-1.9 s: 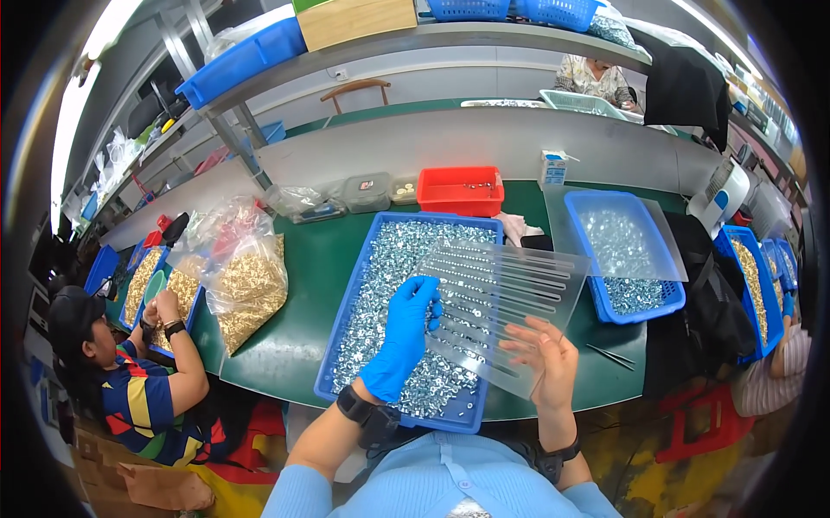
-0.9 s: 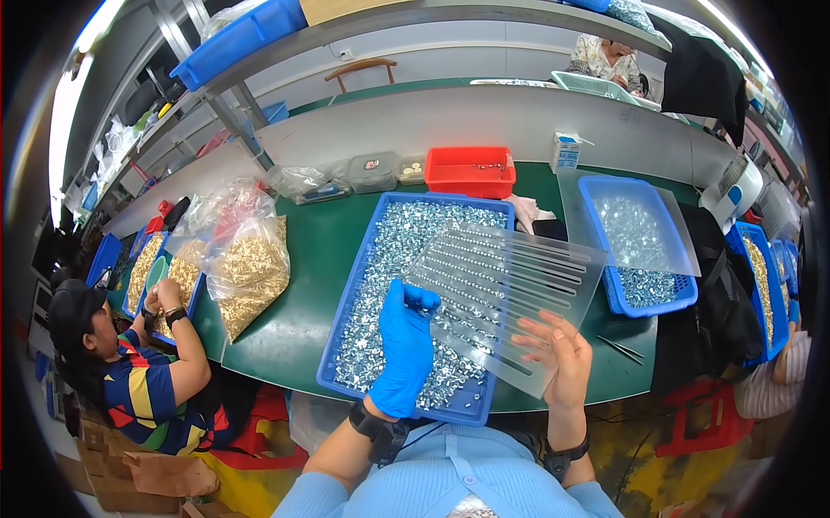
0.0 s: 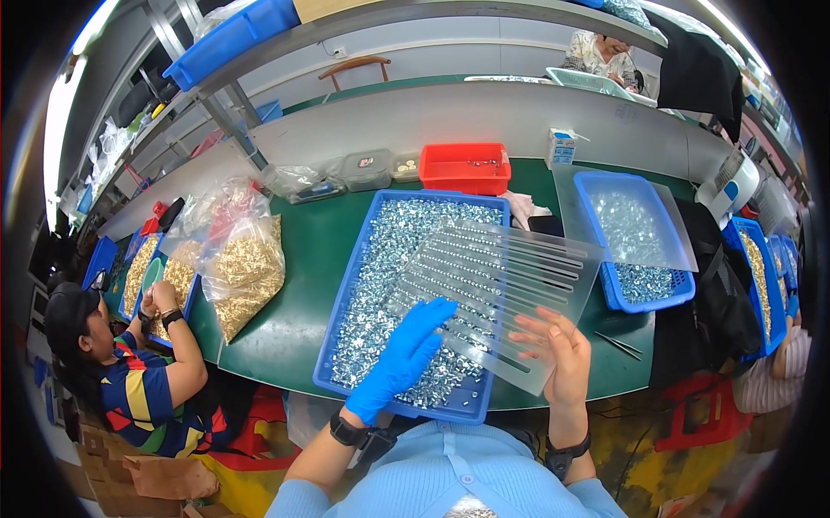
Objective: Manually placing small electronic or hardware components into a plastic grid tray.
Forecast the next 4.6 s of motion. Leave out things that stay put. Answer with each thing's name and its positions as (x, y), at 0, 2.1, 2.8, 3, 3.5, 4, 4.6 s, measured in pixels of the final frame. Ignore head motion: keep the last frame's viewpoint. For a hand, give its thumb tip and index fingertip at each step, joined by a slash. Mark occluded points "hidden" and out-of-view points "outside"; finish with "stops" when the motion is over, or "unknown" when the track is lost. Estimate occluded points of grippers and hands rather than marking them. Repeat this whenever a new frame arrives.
clear slotted plastic tray: hidden (498, 296) (504, 291) (511, 297) (557, 282) (514, 272) (510, 274)
handful of small silver parts: hidden hidden hidden hidden hidden (397, 288) (441, 294)
left hand: (443, 335)/(451, 310) (450, 322)/(474, 323) (424, 342)/(442, 349) (392, 299)/(388, 293) (425, 304)/(414, 281) (417, 291)/(414, 284) (457, 276)/(455, 273)

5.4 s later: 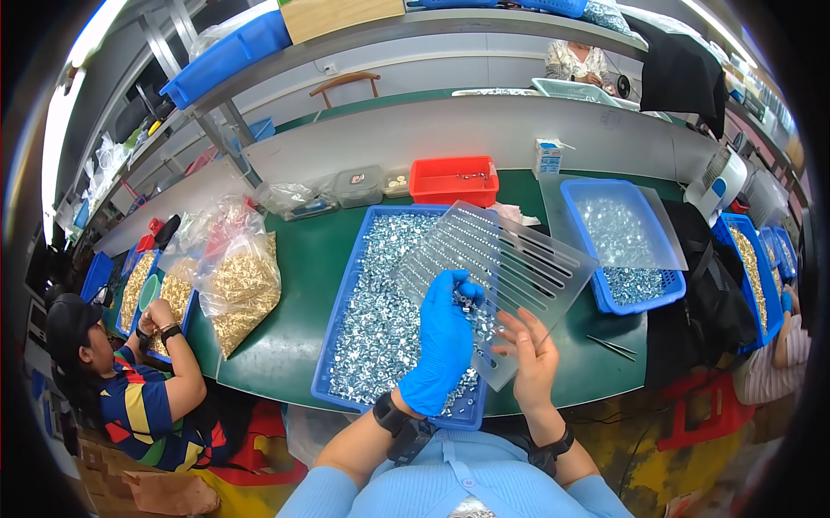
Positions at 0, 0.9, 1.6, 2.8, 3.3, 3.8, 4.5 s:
metal tweezers: (612, 347) (612, 347) (612, 347) (612, 347) (612, 347) (599, 344) (482, 337)
left hand: (445, 275)/(460, 277) (443, 316)/(443, 296) (446, 339)/(447, 306) (446, 341)/(466, 343) (452, 339)/(473, 344) (450, 342)/(474, 346) (456, 345)/(479, 340)

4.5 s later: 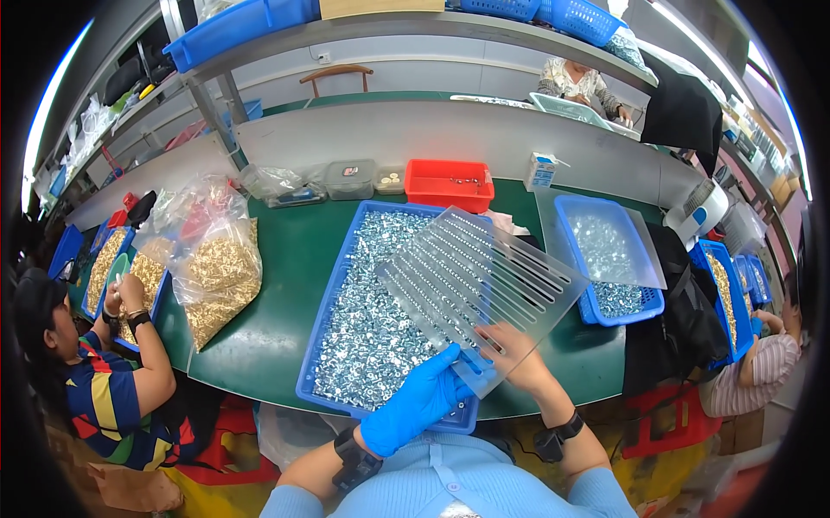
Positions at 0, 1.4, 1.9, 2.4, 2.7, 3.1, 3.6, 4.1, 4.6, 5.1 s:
clear slotted plastic tray: (479, 289) (479, 289) (479, 289) (480, 290) (480, 289) (479, 289) (481, 290) (515, 286) (534, 320) (499, 302)
metal tweezers: (488, 341) (478, 334) (493, 346) (487, 355) (490, 360) (517, 362) (548, 363) stops
left hand: (452, 348)/(474, 344) (452, 351)/(472, 348) (452, 348)/(474, 345) (452, 350)/(475, 349) (452, 348)/(474, 352) (453, 349)/(477, 355) (456, 355)/(480, 357) (382, 360)/(358, 325) (415, 356)/(405, 328) (411, 307)/(410, 304)
right hand: (482, 348)/(477, 328) (475, 341)/(470, 321) (494, 359)/(488, 337) (497, 371)/(483, 347) (503, 370)/(492, 348) (540, 357)/(541, 342) (513, 340)/(497, 318) (585, 339)/(562, 313) (620, 361)/(589, 341) (525, 345)/(510, 322)

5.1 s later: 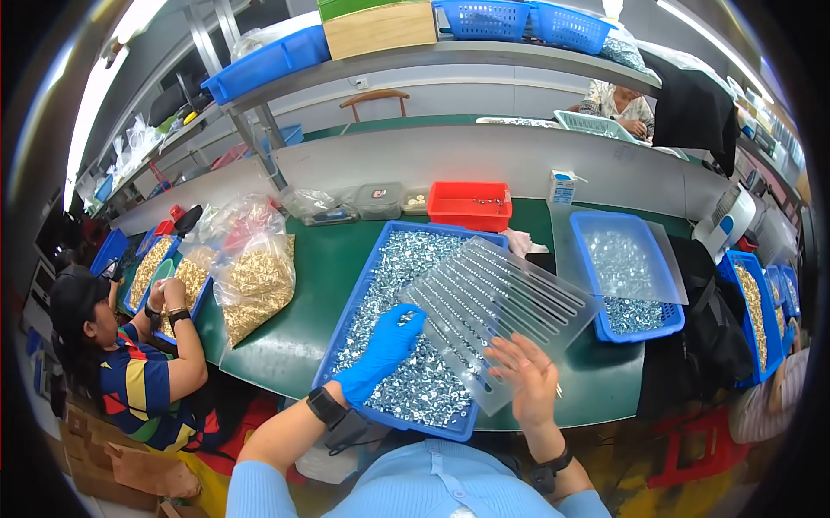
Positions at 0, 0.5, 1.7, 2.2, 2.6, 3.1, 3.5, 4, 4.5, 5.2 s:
clear slotted plastic tray: (499, 315) (482, 314) (481, 315) (482, 316) (483, 317) (482, 319) (485, 316) (518, 344) (535, 357) (496, 349)
handful of small silver parts: (406, 317) (437, 320) (412, 331) hidden hidden hidden hidden hidden hidden hidden
left hand: (422, 319)/(423, 316) (443, 293)/(448, 295) (389, 301)/(406, 323) (411, 307)/(452, 317) (439, 348)/(455, 327) (466, 375)/(477, 336) (398, 349)/(392, 322) (416, 286)/(403, 259) (435, 330)/(427, 296) (415, 288)/(413, 278)
right hand: (522, 357)/(512, 335) (493, 358)/(491, 333) (491, 364)/(493, 337) (492, 364)/(493, 336) (490, 364)/(491, 336) (489, 366)/(492, 338) (491, 364)/(490, 339) (597, 377)/(569, 360) (618, 394)/(587, 378) (577, 375)/(546, 362)

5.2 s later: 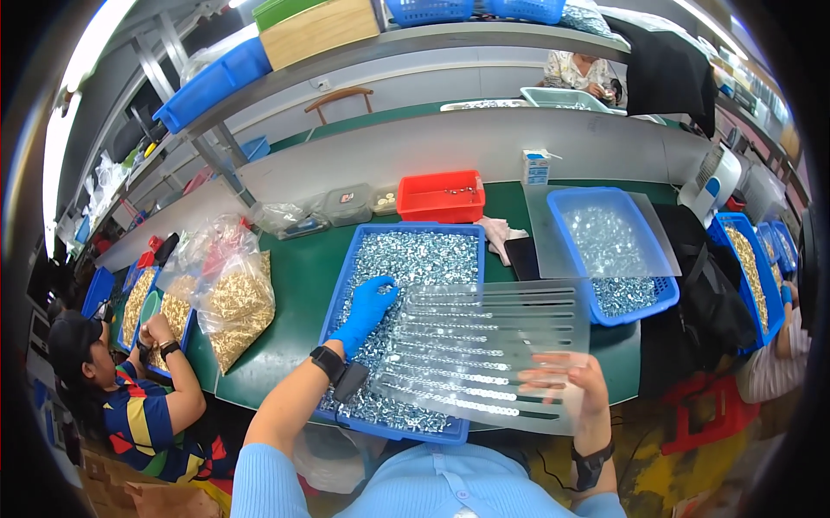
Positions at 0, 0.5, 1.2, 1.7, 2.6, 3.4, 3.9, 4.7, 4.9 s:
clear slotted plastic tray: (485, 350) (457, 341) (454, 338) (455, 335) (453, 333) (455, 329) (456, 326) (451, 330) (445, 332)
handful of small silver parts: (385, 289) (481, 316) (493, 303) (489, 277) hidden hidden hidden hidden hidden
left hand: (400, 290)/(396, 280) (492, 318)/(490, 306) (504, 300)/(501, 293) (485, 245)/(495, 256) (475, 287)/(469, 258) (467, 378)/(471, 337) (455, 403)/(460, 351) (445, 392)/(417, 339) (450, 393)/(415, 340)
right hand: (572, 370)/(540, 357) (517, 355)/(488, 345) (519, 342)/(502, 327) stops

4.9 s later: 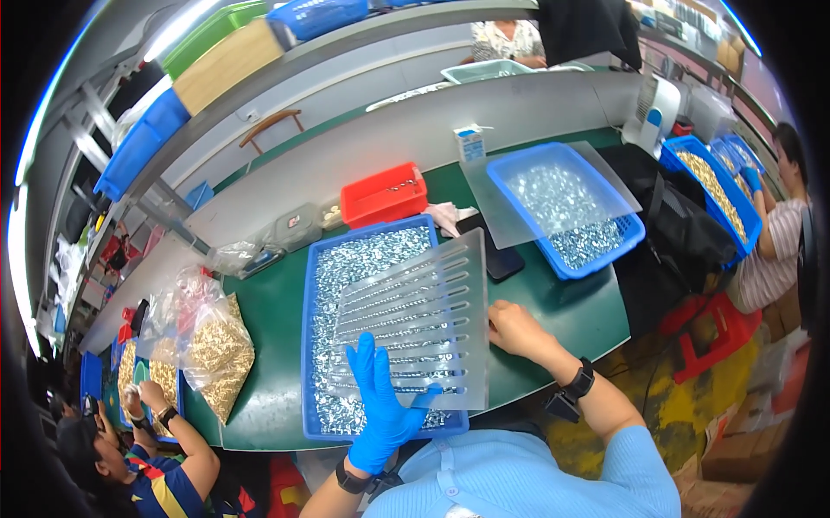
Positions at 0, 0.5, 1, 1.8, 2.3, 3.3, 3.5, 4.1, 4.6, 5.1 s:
clear slotted plastic tray: (410, 329) (408, 332) (408, 341) (405, 340) (403, 340) (437, 327) (462, 326) (504, 329) (472, 335) (416, 335)
metal tweezers: (525, 328) (524, 329) (488, 296) (466, 296) (462, 336) hidden hidden hidden hidden hidden
handful of small silver parts: hidden hidden hidden hidden hidden hidden hidden hidden (350, 316) (431, 264)
left hand: (436, 387)/(381, 345) (447, 389)/(393, 351) (450, 392)/(397, 354) unknown
right hand: (484, 330)/(483, 321) (527, 336)/(530, 320) (496, 302)/(487, 292) (481, 302)/(467, 288) (496, 335)/(482, 324) (519, 334)/(493, 320) (572, 331)/(537, 309) (631, 332)/(591, 311) (581, 330)/(542, 314) (492, 337)/(463, 323)

